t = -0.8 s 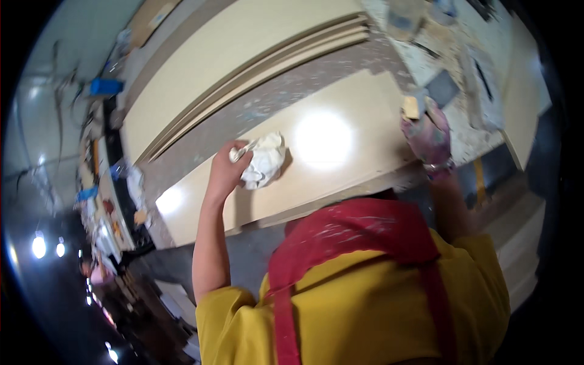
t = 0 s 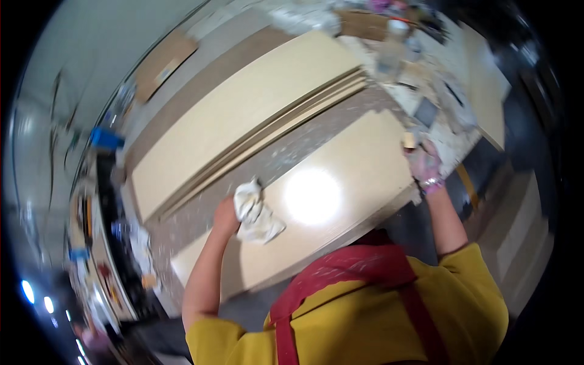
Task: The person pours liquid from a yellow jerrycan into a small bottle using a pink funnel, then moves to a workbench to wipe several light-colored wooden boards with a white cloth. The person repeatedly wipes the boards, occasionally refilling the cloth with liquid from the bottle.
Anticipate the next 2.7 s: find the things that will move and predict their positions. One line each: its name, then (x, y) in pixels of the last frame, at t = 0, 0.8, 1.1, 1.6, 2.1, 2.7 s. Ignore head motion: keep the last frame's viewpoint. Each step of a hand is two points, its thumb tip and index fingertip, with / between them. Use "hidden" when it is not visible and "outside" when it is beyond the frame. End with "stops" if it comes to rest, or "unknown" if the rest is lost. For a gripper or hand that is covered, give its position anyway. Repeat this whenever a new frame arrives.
white cloth: (255, 214) (191, 200) (142, 130) (169, 101) (232, 135) (322, 166)
light-colored wooden board: (299, 205) (290, 135) (247, 82) (245, 74) (298, 73) (298, 73)
small sanding block with gray sandpaper: (411, 140) (428, 125) (424, 132) (414, 145) (421, 124) (398, 109)
left hand: (246, 205)/(242, 200) (175, 182)/(172, 170) (135, 106)/(134, 93) (170, 84)/(169, 72) (212, 108)/(219, 102) (319, 186)/(314, 164)
right hand: (425, 141)/(415, 133) (442, 131)/(435, 120) (440, 135)/(431, 125) (418, 149)/(415, 140) (430, 121)/(427, 114) (399, 111)/(403, 99)

